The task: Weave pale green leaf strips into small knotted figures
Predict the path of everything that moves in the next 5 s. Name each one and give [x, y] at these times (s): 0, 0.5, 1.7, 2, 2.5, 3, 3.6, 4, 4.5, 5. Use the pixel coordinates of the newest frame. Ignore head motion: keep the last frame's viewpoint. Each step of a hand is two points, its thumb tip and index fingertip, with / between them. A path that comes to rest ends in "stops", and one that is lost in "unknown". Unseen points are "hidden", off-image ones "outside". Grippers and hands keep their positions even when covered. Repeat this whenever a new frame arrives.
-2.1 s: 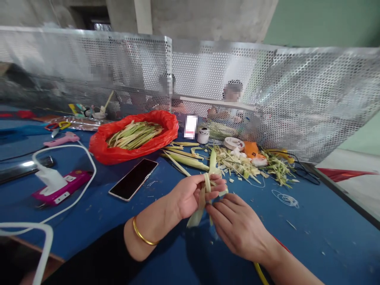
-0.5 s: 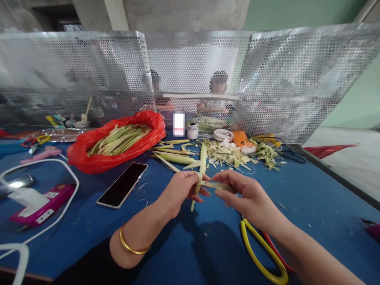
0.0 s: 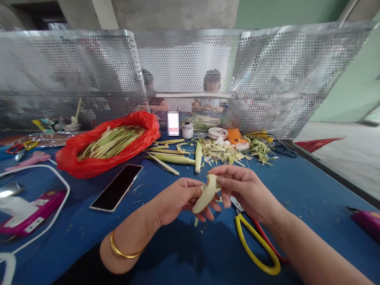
knotted pale green leaf strips: [208, 191] [205, 189] [187, 188] [187, 188] [190, 190] [197, 193] [197, 193] [200, 195] stops
left hand: [213, 188]/[219, 201] [206, 189]/[212, 198] [192, 186]/[197, 196] [191, 186]/[198, 194] [194, 187]/[200, 196] [202, 192]/[207, 200] [200, 194]/[209, 201] [198, 191]/[209, 204] [199, 188]/[209, 204] [198, 186]/[208, 204]
right hand: [217, 178]/[210, 176] [234, 164]/[231, 159] [217, 125]/[219, 122] [216, 139]/[216, 143] [206, 187]/[200, 185] [212, 181]/[211, 188] [211, 189]/[212, 199] [214, 193]/[217, 203] [215, 194]/[219, 203] [210, 194]/[211, 202]

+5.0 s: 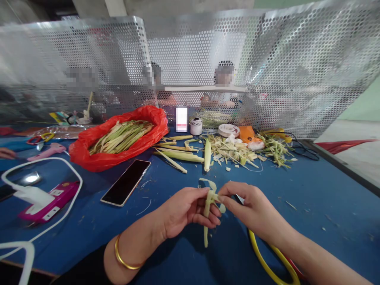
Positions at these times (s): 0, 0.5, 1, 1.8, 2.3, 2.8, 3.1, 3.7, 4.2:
knotted pale green leaf strips: [211, 197] [209, 196] [211, 198] [255, 240] [255, 242] [243, 233] [246, 243] [221, 202] [212, 175]
left hand: [209, 187]/[219, 207] [211, 184]/[219, 204] [218, 187]/[222, 213] [272, 234]/[272, 269] [270, 229]/outside [249, 208]/outside [255, 219]/outside [225, 191]/[232, 210] [220, 184]/[223, 176]
right hand: [222, 197]/[223, 206] [217, 195]/[218, 200] [221, 190]/[219, 193] [229, 173]/[231, 182] [235, 170]/[237, 178] [241, 165]/[241, 173] [228, 170]/[228, 178] [233, 186]/[231, 193] [215, 201]/[215, 209]

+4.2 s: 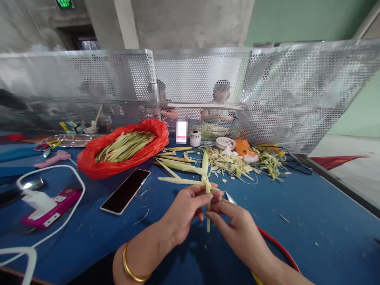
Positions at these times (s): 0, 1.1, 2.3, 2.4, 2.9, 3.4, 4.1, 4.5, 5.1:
knotted pale green leaf strips: [207, 185] [209, 189] [211, 197] [211, 197] [213, 198] [223, 216] [216, 205] [220, 211] [211, 190]
left hand: [214, 195]/[217, 187] [208, 184]/[215, 188] [219, 203]/[214, 209] [219, 202]/[214, 208] [219, 200]/[218, 202] [236, 226]/[235, 240] [219, 198]/[225, 209] [225, 209]/[229, 218] [217, 194]/[220, 187]
right hand: [210, 211]/[210, 220] [217, 198]/[216, 199] [226, 203]/[230, 216] [227, 203]/[230, 215] [226, 201]/[225, 206] [216, 203]/[222, 210] [220, 195]/[225, 209] [222, 194]/[227, 203] [212, 209]/[212, 219]

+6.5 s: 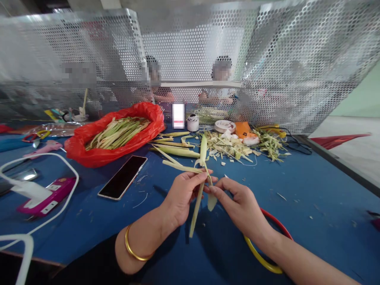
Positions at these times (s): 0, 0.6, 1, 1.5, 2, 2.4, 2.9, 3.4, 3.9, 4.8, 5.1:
knotted pale green leaf strips: [206, 174] [212, 180] [218, 190] [222, 198] [224, 207] [225, 208] [210, 174] [211, 177] [210, 178] [218, 188] [220, 189]
left hand: [209, 172]/[213, 173] [217, 179]/[217, 182] [225, 190]/[222, 194] [226, 190]/[228, 202] [232, 207]/[233, 215] [235, 208]/[235, 213] [215, 177]/[219, 174] [216, 179]/[220, 177] [216, 180]/[218, 179] [226, 187]/[228, 193] [229, 190]/[226, 191]
right hand: [211, 184]/[215, 197] [220, 174]/[220, 183] [219, 178]/[224, 186] [221, 174]/[220, 176] [214, 181]/[219, 187] [216, 178]/[217, 184] [207, 194]/[210, 200] [212, 194]/[223, 211] [211, 198]/[225, 214] [220, 180]/[223, 187] [220, 177]/[225, 185]

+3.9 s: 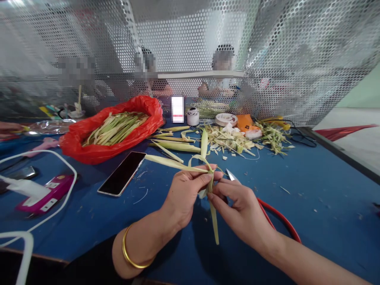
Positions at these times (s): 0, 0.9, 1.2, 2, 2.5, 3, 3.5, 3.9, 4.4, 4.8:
knotted pale green leaf strips: [211, 173] [220, 183] [222, 184] [220, 182] [212, 171] [210, 169] [226, 192] [230, 195] [214, 168] [214, 174]
left hand: [217, 175]/[220, 174] [228, 182]/[230, 188] [231, 185]/[228, 186] [223, 180]/[226, 183] [213, 170]/[216, 169] [214, 168]/[213, 167] [244, 195]/[238, 199] [241, 198]/[240, 203] [217, 170]/[218, 166] [221, 175]/[219, 170]
right hand: [212, 193]/[227, 209] [222, 175]/[226, 182] [222, 172]/[227, 180] [225, 167]/[225, 176] [210, 185]/[214, 193] [221, 182]/[228, 190] [217, 178]/[220, 183] [220, 172]/[223, 178] [210, 187]/[218, 200] [211, 193]/[219, 209]

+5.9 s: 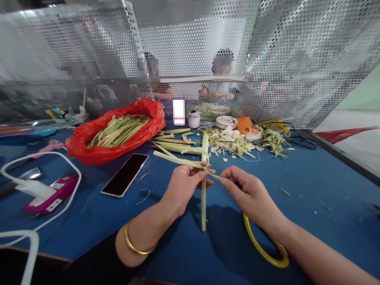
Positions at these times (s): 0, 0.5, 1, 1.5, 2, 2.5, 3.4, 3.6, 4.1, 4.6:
knotted pale green leaf strips: [205, 169] [210, 174] [211, 176] [207, 173] [213, 176] [231, 162] [217, 179] [217, 180] [216, 178] [218, 177]
left hand: [213, 171]/[211, 167] [216, 172]/[214, 175] [214, 172]/[216, 177] [210, 168]/[213, 175] [218, 176]/[219, 172] [190, 151]/[179, 146] [221, 174]/[220, 177] stops
right hand: [221, 177]/[225, 186] [228, 170]/[232, 182] [227, 166]/[233, 179] [227, 170]/[238, 186] [222, 174]/[218, 176] [236, 161]/[236, 170] [218, 181]/[220, 172] [217, 184]/[217, 172] [220, 186]/[216, 169] [225, 182]/[220, 166]

